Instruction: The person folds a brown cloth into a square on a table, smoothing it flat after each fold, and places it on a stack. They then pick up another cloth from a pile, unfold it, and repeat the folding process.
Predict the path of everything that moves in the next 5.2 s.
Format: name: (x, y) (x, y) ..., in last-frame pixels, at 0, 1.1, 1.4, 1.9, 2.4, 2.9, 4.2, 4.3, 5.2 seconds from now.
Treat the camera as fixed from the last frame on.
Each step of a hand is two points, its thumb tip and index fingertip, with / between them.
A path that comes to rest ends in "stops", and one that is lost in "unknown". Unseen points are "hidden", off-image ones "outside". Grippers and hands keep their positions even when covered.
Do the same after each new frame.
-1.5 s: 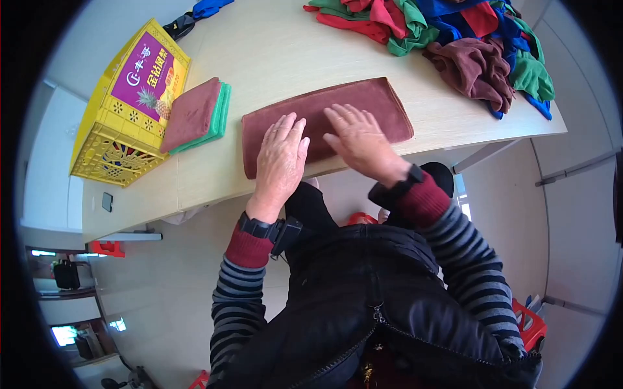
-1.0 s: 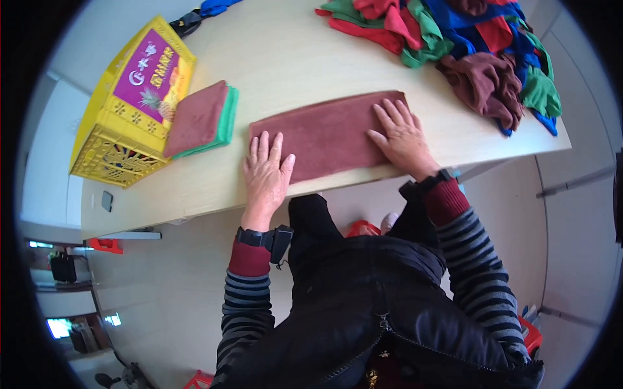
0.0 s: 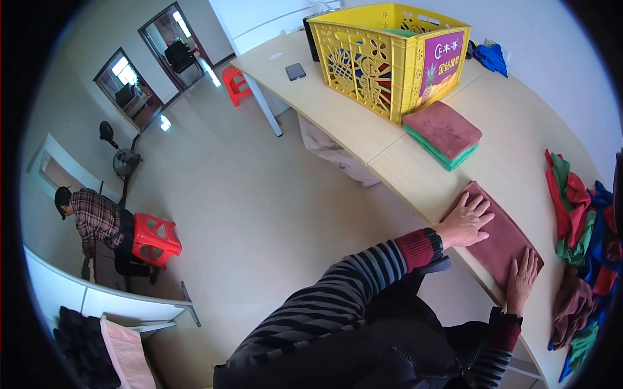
left hand: (486, 236)/(491, 213) (484, 239)/(490, 216) (479, 239)/(488, 215) (467, 219)/(472, 197) (481, 220)/(487, 198) (471, 264)/(484, 259) (471, 269)/(473, 265) (472, 267)/(470, 264) (496, 264)/(502, 251)
right hand: (516, 263)/(529, 249) (515, 266)/(529, 253) (513, 267)/(528, 254) (512, 273)/(528, 261) (516, 269)/(533, 259) (495, 260)/(514, 248) (490, 265)/(504, 249) (490, 265)/(504, 249) (496, 270)/(507, 249)

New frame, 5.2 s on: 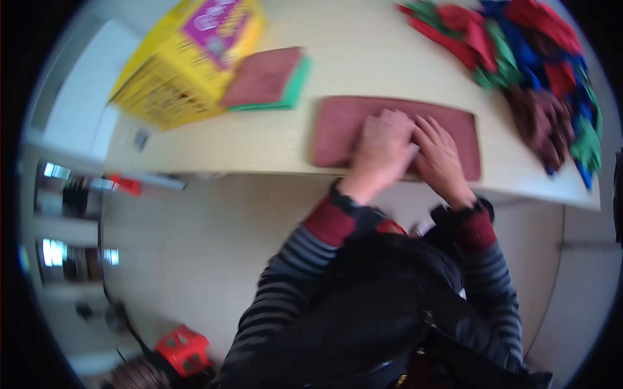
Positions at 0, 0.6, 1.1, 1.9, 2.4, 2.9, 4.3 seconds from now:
left hand: (414, 146)/(412, 129) (360, 134)/(349, 108) (405, 133)/(407, 107) (404, 113)/(401, 101) (410, 111)/(403, 103) (409, 108)/(402, 101) (422, 165)/(424, 135)
right hand: (421, 151)/(416, 124) (450, 135)/(463, 114) (410, 136)/(421, 112) (392, 178)/(392, 150) (389, 179)/(390, 150) (393, 197)/(390, 169) (436, 132)/(451, 111)

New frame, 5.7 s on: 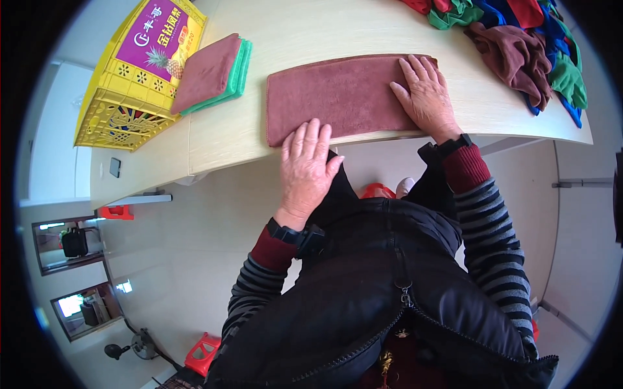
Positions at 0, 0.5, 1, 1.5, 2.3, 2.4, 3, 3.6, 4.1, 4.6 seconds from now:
brown cloth: (350, 95) (350, 95) (357, 94) (353, 96) (344, 87) (353, 84) (369, 82) (374, 87) (386, 87) (386, 87)
left hand: (340, 157)/(329, 126) (276, 115)/(258, 122) (290, 95)/(287, 94) (277, 102)/(278, 96) (323, 38)/(324, 32) (352, 32)/(351, 28) (406, 64)/(390, 69) (363, 87)/(352, 63) (381, 103)/(374, 66) (367, 100)/(362, 67)

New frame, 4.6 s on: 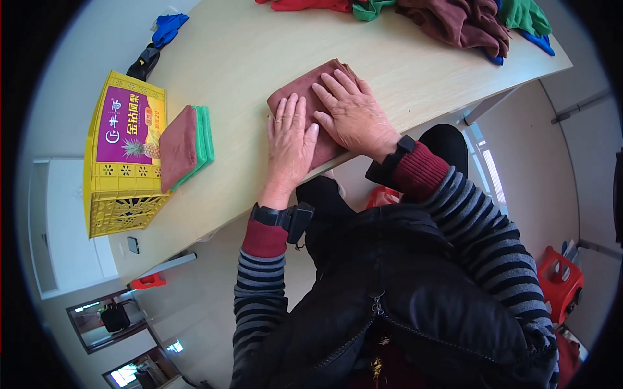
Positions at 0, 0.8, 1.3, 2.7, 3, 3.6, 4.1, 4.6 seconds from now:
left hand: (316, 126)/(301, 97) (285, 87)/(282, 93) (287, 90)/(279, 92) (320, 155)/(309, 129) (320, 154)/(313, 126) (310, 157)/(308, 128) unknown
right hand: (316, 113)/(318, 83) (316, 115)/(318, 83) (328, 103)/(338, 72) (338, 132)/(320, 111) (351, 123)/(337, 102) (353, 123)/(338, 102) (371, 126)/(354, 103) (304, 150)/(292, 123)

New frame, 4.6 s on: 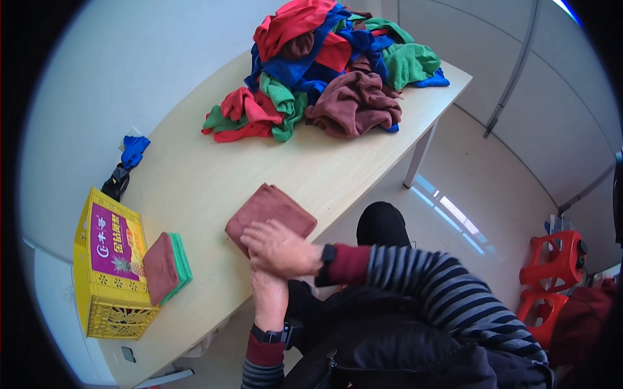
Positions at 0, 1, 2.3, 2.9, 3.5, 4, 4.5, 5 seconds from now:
brown cloth: (272, 222) (272, 222) (283, 223) (287, 218) (284, 221) stops
left hand: (275, 265)/(261, 247) (273, 278)/(265, 247) (292, 247)/(266, 239) (280, 231)/(267, 226) (286, 218)/(268, 204) (275, 219)/(256, 207) (276, 219)/(257, 205) (265, 217)/(248, 206)
right hand: (259, 261)/(245, 242) (290, 216)/(282, 193) (273, 228)/(256, 217) (283, 209)/(267, 188) (289, 225)/(276, 197) (282, 224)/(269, 202) (286, 222)/(276, 199) (292, 217)/(281, 194)

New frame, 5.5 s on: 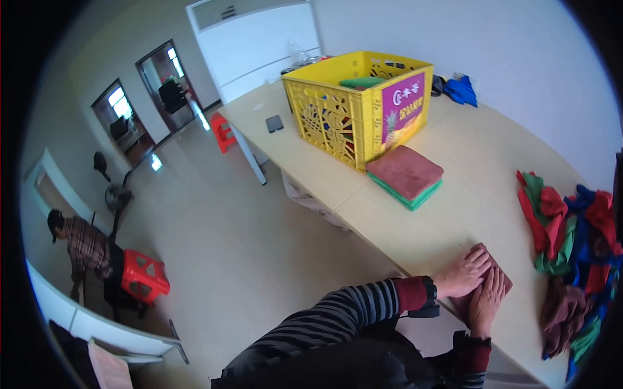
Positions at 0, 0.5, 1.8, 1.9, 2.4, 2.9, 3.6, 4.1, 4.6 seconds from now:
brown cloth: (477, 282) (478, 279) (473, 277) (473, 278) (475, 277) (476, 277) (468, 273) (475, 283) (475, 283)
left hand: (481, 281)/(487, 262) (484, 279)/(489, 258) (479, 267)/(484, 248) (483, 275)/(489, 256) (468, 288)/(480, 270) outside outside/(439, 388) (456, 309)/(470, 280) (454, 307)/(467, 276)
right hand: (483, 285)/(494, 269) (484, 283)/(496, 268) (477, 278)/(493, 263) (473, 277)/(489, 262) (477, 272)/(495, 262) (477, 285)/(493, 271) (493, 286)/(508, 279) (453, 282)/(469, 262) (474, 280)/(489, 262)

